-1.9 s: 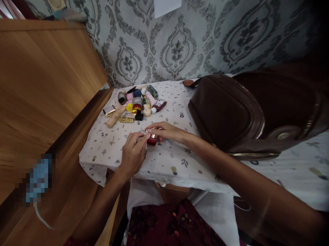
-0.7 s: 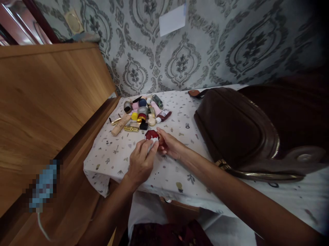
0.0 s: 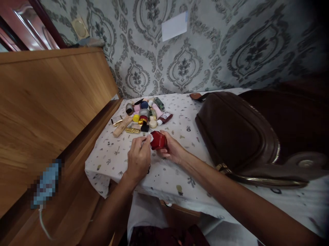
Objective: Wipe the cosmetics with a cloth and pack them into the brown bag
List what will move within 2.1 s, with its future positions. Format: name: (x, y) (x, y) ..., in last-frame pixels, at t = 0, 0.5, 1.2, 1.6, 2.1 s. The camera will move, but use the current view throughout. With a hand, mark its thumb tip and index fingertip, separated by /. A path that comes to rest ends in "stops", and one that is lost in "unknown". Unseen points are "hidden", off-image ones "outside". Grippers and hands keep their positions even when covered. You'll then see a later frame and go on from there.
red cosmetic jar with metallic lid: (158, 141) (160, 142) (156, 133) (154, 130) (234, 121)
white wiping cloth: (151, 138) (157, 143) (148, 142) (151, 148) (202, 158)
left hand: (148, 144)/(152, 135) (157, 143)/(159, 143) (146, 132)/(148, 138) (156, 140)/(154, 140) (213, 148)/(204, 143)
right hand: (159, 131)/(158, 139) (157, 129)/(159, 141) (162, 124)/(161, 135) (155, 129)/(156, 126) (233, 130)/(238, 100)

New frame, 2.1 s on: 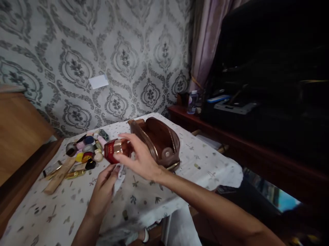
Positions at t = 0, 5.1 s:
brown leather bag: (156, 142) (156, 156)
left hand: (121, 166)/(122, 163) (128, 145)/(135, 136)

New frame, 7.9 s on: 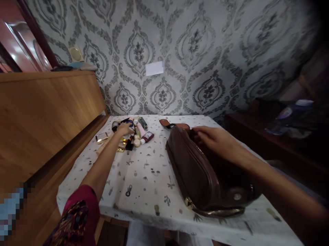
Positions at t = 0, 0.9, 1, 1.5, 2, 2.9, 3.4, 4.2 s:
white wiping cloth: hidden (130, 162) (128, 162) (168, 180) (176, 178) (138, 158) (135, 160) (138, 141)
left hand: (134, 133)/(132, 126) (140, 154)/(141, 150) (139, 151)/(139, 150) (173, 165)/(173, 157) (181, 163)/(179, 154) (142, 159)/(141, 146) (135, 163)/(138, 152) (140, 143)/(141, 144)

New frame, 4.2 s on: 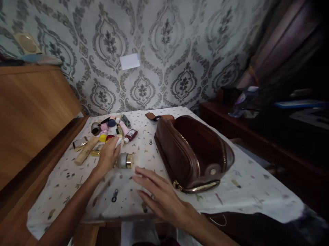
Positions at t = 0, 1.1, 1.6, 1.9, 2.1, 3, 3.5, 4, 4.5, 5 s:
white wiping cloth: (119, 142) (153, 130) (152, 124) (151, 121) (128, 135) (118, 166) (120, 161) (122, 166) (121, 155) (129, 157)
brown leather bag: (191, 152) (185, 150) (191, 150) (192, 147) stops
frosted jar with gold lid: (125, 161) (125, 161) (125, 161) (125, 161) (125, 161) (126, 165) (129, 156) (129, 158) (134, 156) (136, 155)
left hand: (121, 144)/(123, 144) (156, 125)/(156, 120) unknown
right hand: (144, 191)/(133, 175) (213, 151)/(208, 144) (216, 154)/(205, 148) (219, 156)/(216, 145) (215, 185)/(216, 171) (127, 174)/(127, 161) (129, 164)/(131, 152) (130, 164)/(128, 154) (133, 161)/(134, 150) (131, 158)/(136, 156)

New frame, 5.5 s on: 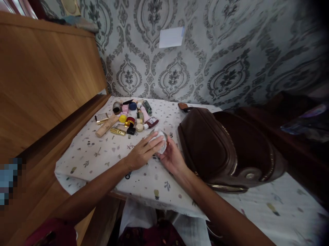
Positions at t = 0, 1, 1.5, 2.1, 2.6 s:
white wiping cloth: (161, 140) (142, 141) (141, 139) (148, 142) (145, 141)
frosted jar with gold lid: (161, 144) (152, 142) (158, 141) (153, 149) (151, 153)
left hand: (154, 151)/(165, 142) (144, 132)/(146, 138) (142, 131)/(145, 141) (149, 141)/(151, 141) (150, 138)/(150, 144)
right hand: (166, 136)/(161, 138) (150, 150)/(151, 140) (156, 144)/(160, 137) (146, 156)/(151, 141) (144, 158)/(146, 144)

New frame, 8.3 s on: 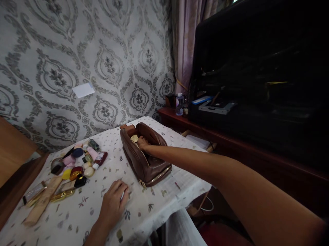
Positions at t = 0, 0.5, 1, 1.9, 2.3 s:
left hand: (127, 189)/(130, 191) (127, 189)/(129, 191) (126, 190)/(129, 191) (59, 177)/(64, 174) (50, 169)/(46, 170)

